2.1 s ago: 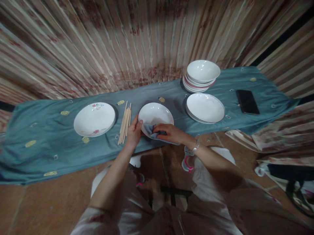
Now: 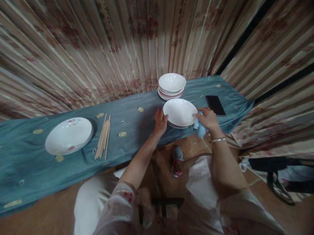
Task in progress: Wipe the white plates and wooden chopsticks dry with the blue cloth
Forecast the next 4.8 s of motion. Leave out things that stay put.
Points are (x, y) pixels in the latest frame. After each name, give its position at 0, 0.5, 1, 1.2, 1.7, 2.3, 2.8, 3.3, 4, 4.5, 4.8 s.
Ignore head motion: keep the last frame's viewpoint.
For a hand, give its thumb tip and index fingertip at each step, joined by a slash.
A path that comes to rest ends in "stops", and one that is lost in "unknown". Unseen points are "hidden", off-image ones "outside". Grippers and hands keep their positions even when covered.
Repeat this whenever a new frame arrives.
blue cloth: (200, 127) (199, 127) (198, 127) (199, 127) (184, 126) (138, 146) (109, 142) (108, 141) (111, 140) (141, 138) (149, 140)
white plate with flower pattern: (68, 136) (68, 136) (68, 136) (68, 136) (68, 136) (68, 136) (69, 138) (73, 137) (77, 132) (116, 124) (128, 125)
left hand: (168, 113)/(166, 108) (167, 114)/(164, 106) (167, 116)/(160, 108) (168, 117)/(160, 109) (163, 119)/(155, 112) (119, 134)/(110, 124) (56, 148)/(35, 145) (58, 148)/(49, 143) (63, 147)/(47, 142) (106, 136)/(93, 128) (120, 137)/(107, 127)
right hand: (195, 114)/(196, 111) (194, 115)/(194, 113) (194, 115)/(194, 113) (194, 114)/(195, 113) (181, 109)/(178, 110) (130, 136)/(127, 137) (95, 133)/(102, 133) (95, 133)/(100, 131) (101, 129)/(106, 130) (135, 125)/(138, 130) (144, 128)/(148, 132)

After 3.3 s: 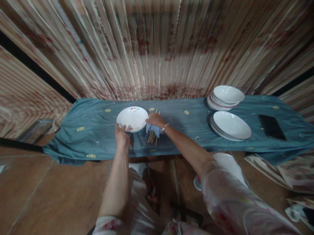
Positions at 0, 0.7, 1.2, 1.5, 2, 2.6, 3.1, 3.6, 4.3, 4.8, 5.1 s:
blue cloth: (153, 130) (160, 129) (188, 135) (194, 139) (207, 137) (184, 118) (180, 114) (169, 115) (170, 124) (173, 128) (177, 131)
white plate with flower pattern: (132, 119) (140, 115) (171, 117) (179, 121) (180, 124) (180, 124) (181, 125) stops
left hand: (125, 123)/(119, 118) (132, 123)/(120, 117) (163, 124)/(152, 115) (172, 129)/(161, 118) (171, 130)/(163, 122) (169, 131)/(167, 122) (172, 130)/(167, 122) (171, 131)/(166, 122) (169, 130)/(169, 123) unknown
right hand: (146, 121)/(148, 120) (156, 118)/(157, 120) (185, 122)/(186, 127) (193, 127)/(195, 132) (204, 122)/(203, 127) (186, 125)/(182, 123) (181, 118)/(178, 114) (170, 123)/(165, 117) (172, 132)/(168, 132) (177, 135)/(173, 135) (180, 137)/(177, 138)

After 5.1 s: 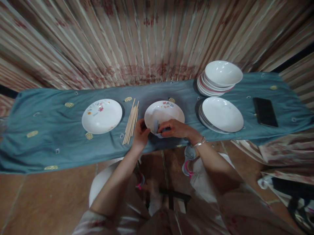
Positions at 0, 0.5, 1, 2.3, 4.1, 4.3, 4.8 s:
blue cloth: (157, 129) (163, 129) (172, 122) (166, 104) (151, 131) (155, 135) (167, 136)
left hand: (150, 129)/(147, 121) (150, 131)/(147, 118) (151, 129)/(148, 118) (151, 129)/(149, 117) (144, 122)/(146, 117) (149, 125)/(148, 118) (150, 126)/(148, 118)
right hand: (160, 136)/(158, 136) (169, 134)/(166, 136) (175, 125)/(174, 128) (171, 107)/(166, 101) (159, 132)/(148, 135) (162, 134)/(153, 138) (170, 134)/(168, 142)

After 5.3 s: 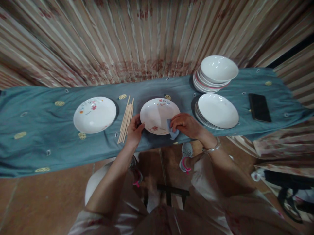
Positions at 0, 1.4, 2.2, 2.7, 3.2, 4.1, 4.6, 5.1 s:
blue cloth: (172, 130) (167, 104) (161, 102) (160, 103) (149, 111) (156, 126) (167, 124) (169, 107)
right hand: (176, 126)/(173, 133) (173, 102)/(166, 105) (163, 106)/(159, 107) (162, 108)/(157, 107) (154, 115)/(146, 109) (160, 132)/(156, 134) (170, 124)/(169, 125) (171, 111)/(167, 113)

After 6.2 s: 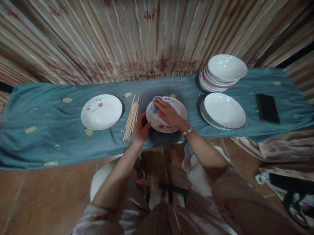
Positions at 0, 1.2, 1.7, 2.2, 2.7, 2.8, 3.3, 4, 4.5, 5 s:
blue cloth: (156, 105) (154, 124) (164, 129) (173, 126) (177, 114) (177, 113) (172, 104) (162, 106) (159, 121) (166, 125)
right hand: (159, 112)/(152, 103) (157, 128)/(150, 127) (167, 133)/(162, 134) (178, 129)/(174, 133) (179, 118)/(177, 122) (179, 116)/(176, 120) (174, 107)/(169, 108) (164, 115)/(158, 109) (165, 123)/(155, 124) (172, 125)/(169, 131)

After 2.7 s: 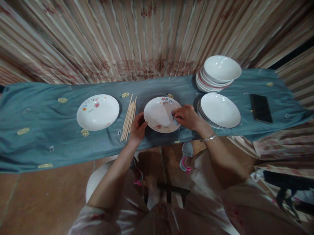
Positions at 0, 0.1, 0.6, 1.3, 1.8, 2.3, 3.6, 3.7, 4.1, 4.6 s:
blue cloth: (174, 114) (174, 113) (169, 104) (159, 107) (156, 121) (164, 125) (170, 110) (168, 109) (164, 109) (163, 119)
right hand: (177, 118)/(174, 122) (176, 116)/(174, 120) (171, 107)/(167, 108) (162, 115)/(155, 109) (162, 123)/(153, 125) (169, 125)/(166, 131) (171, 110)/(168, 112) (171, 110)/(167, 112) (167, 112)/(159, 110) (166, 119)/(158, 122)

